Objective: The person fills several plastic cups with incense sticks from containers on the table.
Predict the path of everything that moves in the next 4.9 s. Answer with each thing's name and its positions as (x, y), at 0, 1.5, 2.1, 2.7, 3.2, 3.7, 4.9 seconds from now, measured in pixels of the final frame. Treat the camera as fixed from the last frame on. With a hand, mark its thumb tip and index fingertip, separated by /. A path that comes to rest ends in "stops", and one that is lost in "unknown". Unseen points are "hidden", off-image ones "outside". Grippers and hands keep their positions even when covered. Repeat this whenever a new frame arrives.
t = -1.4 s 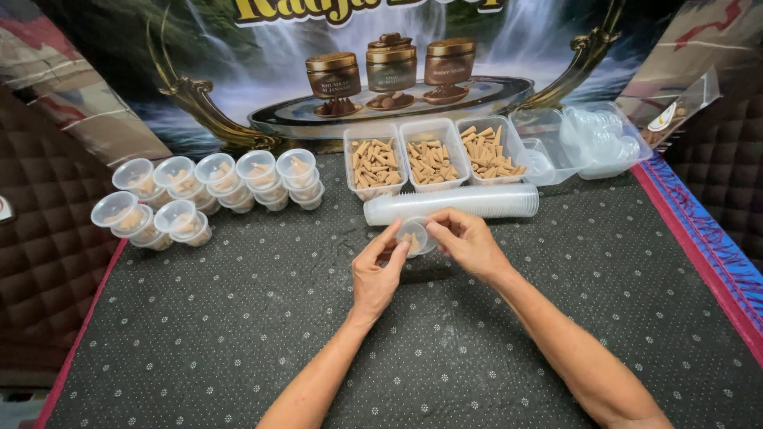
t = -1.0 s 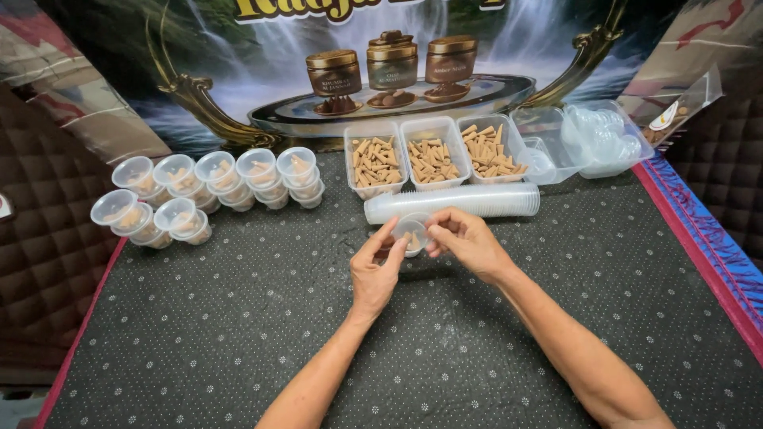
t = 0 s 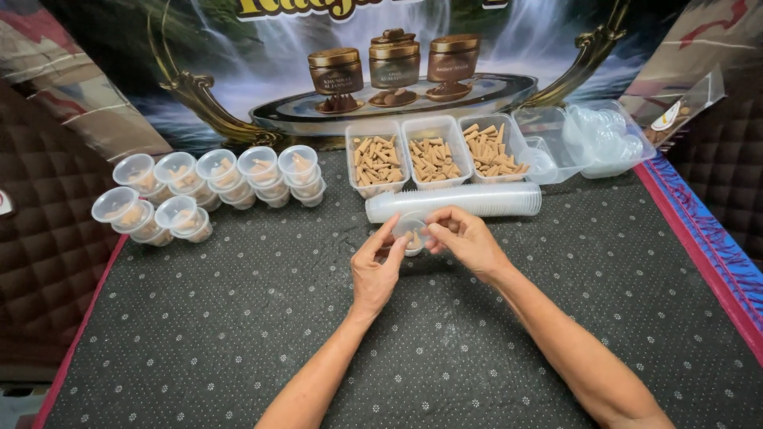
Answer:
small clear plastic cup with incense cones: (411, 240) (411, 238) (411, 237) (396, 228) (380, 218) (382, 218) (403, 232)
round clear plastic lid: (412, 232) (413, 231) (449, 204) (450, 203) (447, 210) (443, 214) (412, 234)
left hand: (406, 241)/(395, 214) (407, 244)/(393, 214) (419, 254)/(385, 216) (408, 249)/(376, 210) (395, 236)/(359, 202) (396, 236)/(357, 202) (415, 246)/(386, 210)
right hand: (430, 227)/(425, 219) (431, 224)/(426, 217) (469, 198)/(466, 193) (469, 197)/(466, 190) (463, 202)/(461, 192) (458, 208)/(456, 198) (427, 239)/(428, 226)

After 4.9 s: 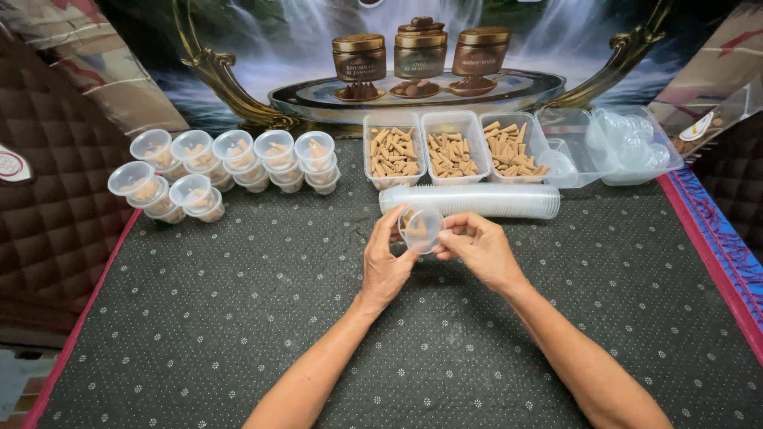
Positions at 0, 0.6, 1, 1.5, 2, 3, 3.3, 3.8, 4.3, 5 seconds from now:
small clear plastic cup with incense cones: (416, 228) (427, 229) (429, 229) (441, 237) (442, 239) (429, 253) (430, 251) (414, 245) (414, 244) (430, 222)
round clear plastic lid: (424, 230) (430, 228) (430, 227) (442, 235) (443, 238) (431, 252) (430, 250) (414, 242) (414, 242) (431, 219)
left hand: (427, 243)/(400, 204) (434, 249)/(416, 210) (425, 240)/(412, 207) (437, 249)/(426, 215) (437, 250)/(427, 216) (420, 236)/(426, 229) (422, 232)/(425, 223) (402, 223)/(407, 213) (404, 223)/(407, 214) (421, 235)/(399, 203)
right hand: (439, 237)/(441, 224) (444, 232)/(449, 222) (449, 227)/(452, 219) (456, 213)/(444, 207) (455, 216)/(446, 207) (439, 231)/(428, 224) (438, 229)/(429, 222) (418, 254)/(417, 222) (420, 253)/(418, 221) (430, 243)/(441, 203)

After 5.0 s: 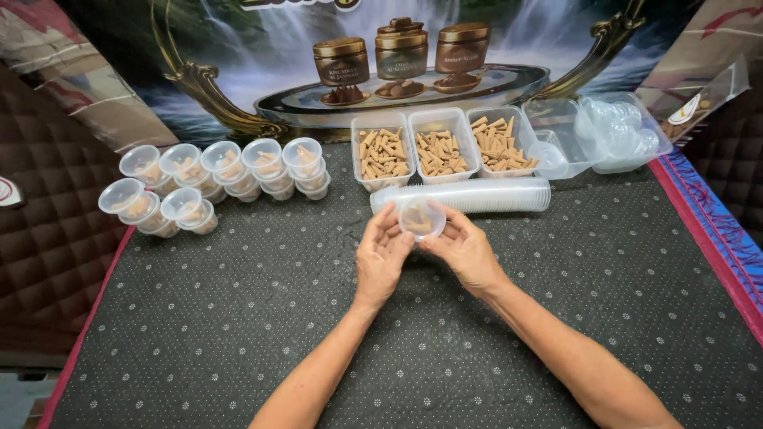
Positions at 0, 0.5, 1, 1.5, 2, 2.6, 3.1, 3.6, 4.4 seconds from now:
small clear plastic cup with incense cones: (420, 220) (420, 222) (425, 225) (412, 242) (417, 241) (419, 226) stops
round clear plastic lid: (421, 218) (420, 218) (425, 223) (412, 241) (417, 239) (419, 224) stops
left hand: (412, 235)/(389, 203) (412, 232)/(400, 209) (418, 236)/(406, 211) (404, 225)/(407, 218) (407, 226)/(410, 216) (406, 226)/(400, 208) (408, 228)/(398, 206) stops
right hand: (421, 242)/(430, 201) (437, 222)/(429, 204) (445, 214)/(434, 204) (424, 232)/(419, 219) (427, 233)/(423, 219) (427, 236)/(433, 216) (419, 243)/(433, 221) (421, 241)/(435, 214) (432, 225)/(434, 206)

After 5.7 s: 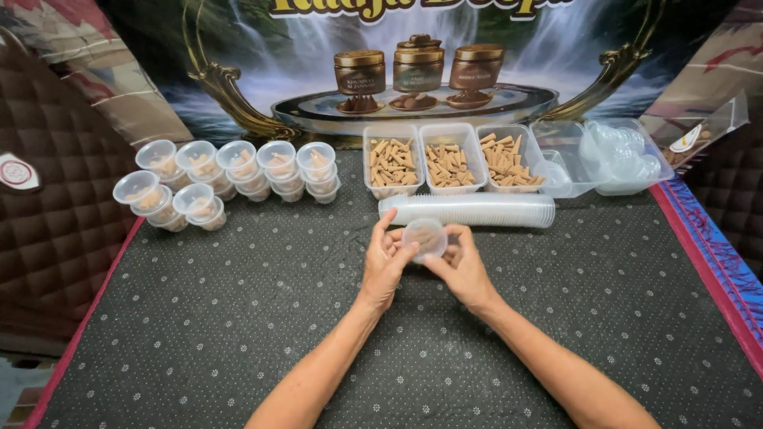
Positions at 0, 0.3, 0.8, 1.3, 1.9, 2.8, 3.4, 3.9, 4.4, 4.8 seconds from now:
left hand: (422, 246)/(395, 211) (420, 243)/(391, 210) (420, 245)/(393, 210) (420, 244)/(392, 209) (420, 245)/(392, 209) (418, 243)/(391, 211) (419, 241)/(395, 213) (426, 254)/(408, 215) (411, 254)/(414, 231) (406, 254)/(410, 234)
right hand: (424, 260)/(439, 231) (425, 262)/(437, 232) (432, 243)/(436, 221) (436, 241)/(437, 223) (434, 241)/(434, 224) (430, 249)/(434, 229) (429, 245)/(433, 224) (426, 258)/(437, 219) (420, 267)/(433, 235) (421, 270)/(434, 239)

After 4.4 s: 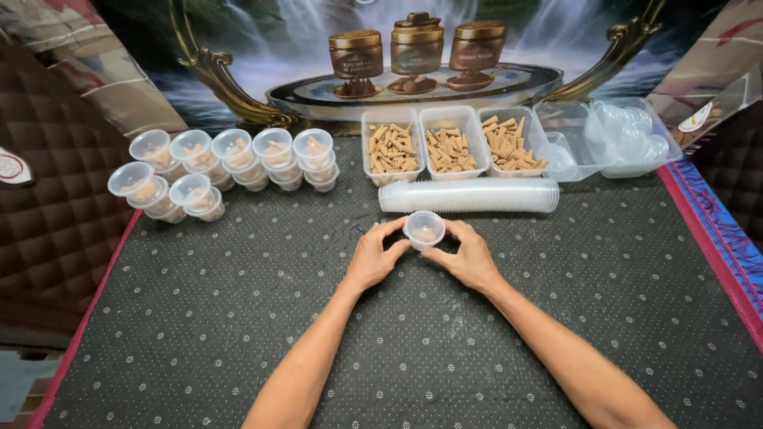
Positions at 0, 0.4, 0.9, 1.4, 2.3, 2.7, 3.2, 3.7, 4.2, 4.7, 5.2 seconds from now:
small clear plastic cup with incense cones: (424, 231) (423, 234) (422, 233) (422, 233) (317, 235) (228, 214) (191, 185) (191, 183) (210, 173) stops
round clear plastic lid: (424, 228) (423, 230) (422, 229) (422, 230) (317, 233) (227, 210) (188, 180) (188, 177) (208, 167) stops
left hand: (412, 242)/(414, 218) (407, 241)/(411, 221) (421, 252)/(414, 227) (421, 252)/(413, 227) (317, 255)/(306, 235) (233, 232)/(211, 215) (195, 206)/(174, 191) (199, 205)/(178, 194) (282, 234)/(276, 228) (381, 225)/(383, 219) (436, 245)/(435, 238)
right hand: (421, 254)/(433, 222) (422, 258)/(435, 226) (422, 252)/(428, 225) (422, 253)/(429, 226) (322, 255)/(326, 228) (232, 229)/(234, 199) (196, 201)/(201, 173) (200, 200)/(201, 174) (311, 248)/(305, 230) (413, 250)/(412, 234) (453, 252)/(450, 238)

